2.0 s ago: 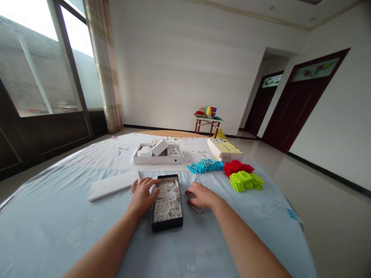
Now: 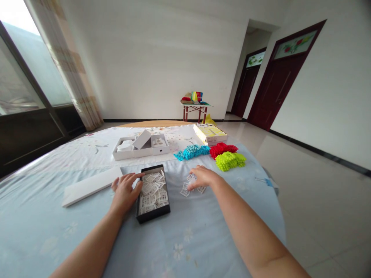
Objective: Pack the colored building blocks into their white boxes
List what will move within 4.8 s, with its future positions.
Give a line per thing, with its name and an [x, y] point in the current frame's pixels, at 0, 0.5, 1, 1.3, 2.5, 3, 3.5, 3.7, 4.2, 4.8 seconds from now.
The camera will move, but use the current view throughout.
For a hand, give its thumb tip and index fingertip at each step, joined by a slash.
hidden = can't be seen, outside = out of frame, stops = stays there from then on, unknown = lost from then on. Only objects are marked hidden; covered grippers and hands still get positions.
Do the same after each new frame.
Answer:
right hand: [189, 191]/[190, 174] [188, 194]/[186, 180] [188, 191]/[184, 182] [187, 187]/[185, 181] [165, 164]/[161, 161] [197, 193]/[195, 185] [189, 187]/[186, 180] [190, 188]/[191, 184] [191, 189]/[191, 182] [188, 196]/[184, 190]

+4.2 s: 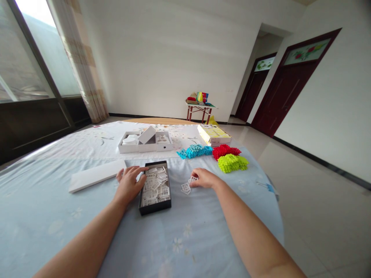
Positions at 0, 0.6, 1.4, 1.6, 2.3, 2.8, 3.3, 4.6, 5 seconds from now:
black box: [155, 188] [155, 188] [155, 188] [155, 188] [155, 188] [157, 191] [157, 189] [170, 175] [169, 178]
flat white lid: [97, 175] [97, 175] [97, 175] [97, 175] [97, 175] [97, 175] [97, 175] [126, 160] [167, 170]
white building block pieces: [188, 185] [187, 186] [176, 183] [160, 177] hidden hidden hidden hidden hidden
left hand: [144, 175]/[149, 170] [144, 175]/[149, 170] [145, 175]/[150, 171] [145, 175]/[149, 171] [144, 175]/[149, 171] [145, 176]/[148, 176] [148, 174]/[149, 174] [119, 173]/[116, 157] [159, 181]/[161, 161]
right hand: [191, 187]/[192, 181] [188, 193]/[184, 187] [177, 192]/[178, 183] [161, 186]/[163, 176] [157, 176]/[155, 172] [155, 186]/[156, 172] [151, 216]/[161, 175] [185, 186]/[186, 159] [185, 186]/[187, 158]

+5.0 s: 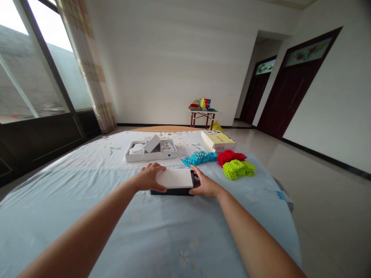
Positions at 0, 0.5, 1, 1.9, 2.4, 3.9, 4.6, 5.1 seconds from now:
black box: [174, 186] [174, 185] [174, 185] [172, 187] [175, 180] [197, 145] stops
flat white lid: [172, 178] [173, 177] [173, 179] [173, 181] [175, 174] [198, 142] stops
left hand: [165, 190]/[167, 169] [167, 190]/[169, 168] [167, 190]/[169, 169] [148, 173]/[151, 174] [145, 172]/[152, 175] [150, 173]/[156, 177] [152, 173]/[156, 177] [195, 169]/[194, 169]
right hand: [191, 194]/[192, 166] [189, 193]/[191, 166] [187, 190]/[188, 170] [191, 200]/[187, 171] [195, 187]/[187, 164] [206, 140]/[208, 139] [247, 155]/[252, 163] [243, 159]/[248, 167]

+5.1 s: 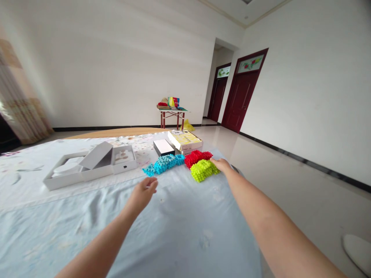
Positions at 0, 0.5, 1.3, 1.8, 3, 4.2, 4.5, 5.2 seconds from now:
pile of green building blocks: [204, 170] [202, 170] [158, 192] [154, 196] [131, 206] stops
single green building block: hidden hidden hidden [178, 185] [182, 176] hidden hidden hidden
open white box: [65, 172] [65, 172] [65, 172] [65, 172] [65, 172] [62, 172] [57, 180] [85, 227]
white molded plastic insert: [68, 166] [68, 166] [68, 166] [68, 166] [68, 166] [67, 167] [64, 174] [88, 218]
right hand: [209, 159]/[215, 165] [207, 161]/[212, 167] [169, 180]/[176, 178] [179, 170]/[178, 178] [185, 176]/[184, 170] [183, 178]/[182, 178] [184, 178]/[182, 178] [184, 174]/[183, 173]

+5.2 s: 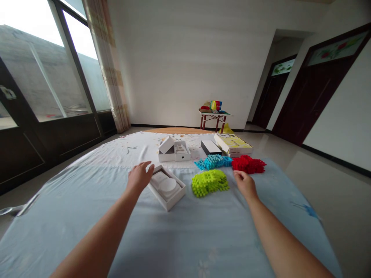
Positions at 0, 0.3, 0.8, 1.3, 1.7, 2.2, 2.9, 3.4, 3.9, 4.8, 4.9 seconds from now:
small stack of green building blocks: hidden hidden hidden hidden hidden hidden [201, 184] [201, 184] [200, 183] [198, 174] [192, 173]
open white box: [165, 188] [166, 194] [164, 196] [165, 200] [165, 196] [166, 196] [169, 209] stops
white molded plastic insert: [165, 184] [168, 189] [167, 190] [167, 183] [176, 164] [169, 172] stops
left hand: [155, 166]/[154, 165] [148, 171]/[148, 178] [150, 174]/[157, 173] [149, 174]/[158, 175] [148, 172]/[157, 177] [155, 180]/[156, 180] [156, 185]/[156, 188] [149, 177]/[150, 183] [148, 175]/[150, 181] [150, 175]/[152, 182] [151, 175]/[153, 182]
right hand: [235, 173]/[232, 172] [205, 175]/[203, 172] [175, 200]/[174, 183] [175, 185]/[175, 165] [180, 164]/[182, 151] [194, 164]/[193, 157] [217, 174]/[217, 167] [208, 183]/[206, 169] [204, 190]/[196, 171] [197, 184]/[192, 167] [189, 185]/[185, 166]

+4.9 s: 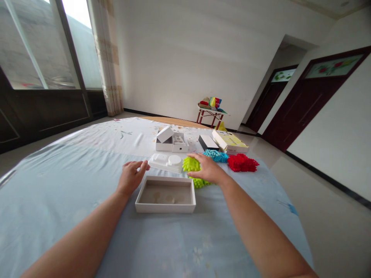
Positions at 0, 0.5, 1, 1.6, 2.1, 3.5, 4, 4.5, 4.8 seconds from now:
small stack of green building blocks: [191, 164] [155, 192] [153, 196] stops
left hand: [148, 163]/[149, 170] [147, 162]/[149, 170] [159, 171]/[158, 177] [163, 175]/[159, 179] [162, 174]/[159, 179] [163, 173]/[158, 179] [163, 172]/[158, 179] stops
right hand: [188, 176]/[185, 157] [154, 204]/[149, 181] [167, 194]/[162, 189] [161, 195]/[156, 190] [163, 190]/[151, 186] [164, 191]/[153, 188] [170, 189]/[156, 183] [169, 194]/[157, 183] [197, 171]/[191, 161]

